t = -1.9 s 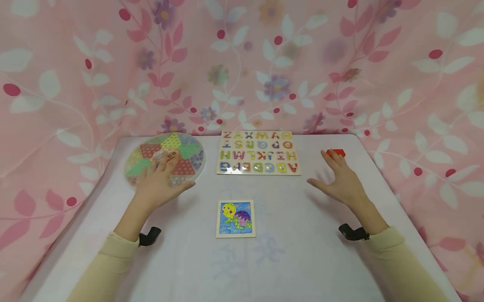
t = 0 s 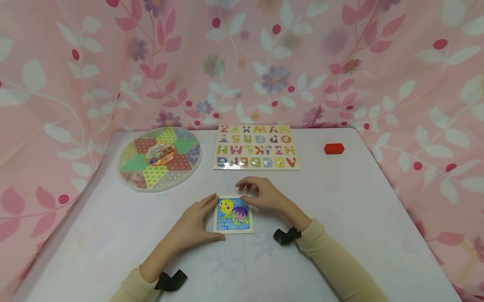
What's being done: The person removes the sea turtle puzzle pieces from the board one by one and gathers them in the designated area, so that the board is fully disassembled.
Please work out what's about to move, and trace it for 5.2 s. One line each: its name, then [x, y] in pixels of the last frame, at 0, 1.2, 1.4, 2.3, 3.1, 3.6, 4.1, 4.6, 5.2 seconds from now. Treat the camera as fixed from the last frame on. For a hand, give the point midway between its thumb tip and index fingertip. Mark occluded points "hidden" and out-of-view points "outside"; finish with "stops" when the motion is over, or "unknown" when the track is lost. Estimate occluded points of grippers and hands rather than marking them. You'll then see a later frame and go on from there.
yellow and blue turtle head corner puzzle piece: [224, 205] [224, 205] [224, 205] [224, 205] [224, 205] [226, 200] [226, 200] [226, 199] [265, 187]
left hand: [221, 217] [222, 219] [222, 218] [223, 219] [222, 211] stops
right hand: [236, 193] [221, 199] [221, 199] [220, 201] [220, 201] [221, 200] [223, 201] [223, 200] [264, 188]

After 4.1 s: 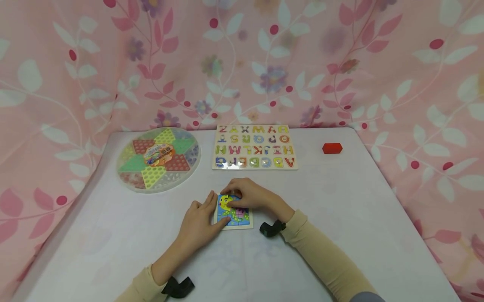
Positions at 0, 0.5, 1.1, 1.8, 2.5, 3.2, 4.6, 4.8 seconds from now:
yellow and blue turtle head corner puzzle piece: [225, 200] [225, 200] [264, 187] stops
right hand: [221, 201] [222, 200] [263, 188] [264, 188] [263, 185] [228, 202] stops

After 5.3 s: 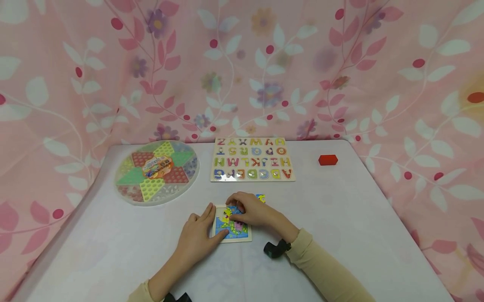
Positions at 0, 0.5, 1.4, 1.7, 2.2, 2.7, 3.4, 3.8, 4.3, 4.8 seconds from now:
blue and yellow edge puzzle piece: [231, 211] [231, 212] [234, 209] [253, 195] [276, 199] stops
right hand: [225, 213] [226, 213] [231, 211] [250, 198] [276, 201] [275, 201] [274, 200] [259, 198] [235, 215] [234, 218]

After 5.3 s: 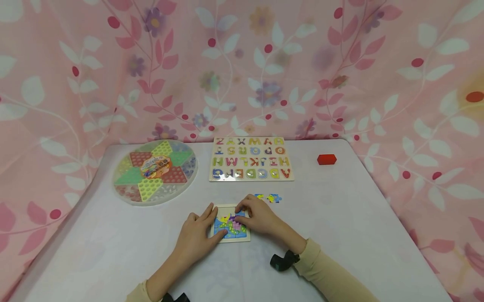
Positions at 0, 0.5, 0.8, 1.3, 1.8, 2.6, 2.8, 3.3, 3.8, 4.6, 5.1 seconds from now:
blue and purple corner puzzle piece: [240, 213] [240, 213] [240, 213] [240, 211] [241, 210] [285, 193] [290, 194] stops
right hand: [234, 218] [233, 218] [235, 213] [236, 214] [238, 212] [285, 194] [291, 196] [290, 198] [289, 199] [291, 192] [231, 210]

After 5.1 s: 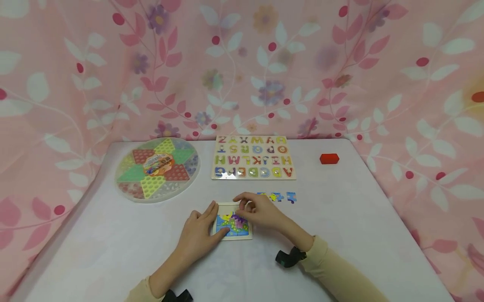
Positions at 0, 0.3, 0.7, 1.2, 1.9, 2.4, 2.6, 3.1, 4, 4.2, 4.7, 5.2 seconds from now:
blue puzzle piece with yellow turtle chin and flipper: [222, 220] [222, 220] [222, 220] [223, 220] [223, 220] [223, 220] [223, 220] [224, 216] [262, 214] [261, 212] stops
right hand: [234, 208] [224, 217] [222, 222] [222, 222] [223, 221] [222, 222] [223, 221] [224, 217] [263, 215] [263, 213] stops

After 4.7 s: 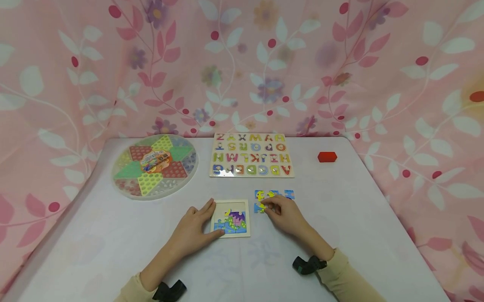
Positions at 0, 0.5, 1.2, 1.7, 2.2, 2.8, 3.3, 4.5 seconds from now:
right hand: [262, 208] [262, 208] [234, 210] [224, 221] [225, 219] [225, 217] stops

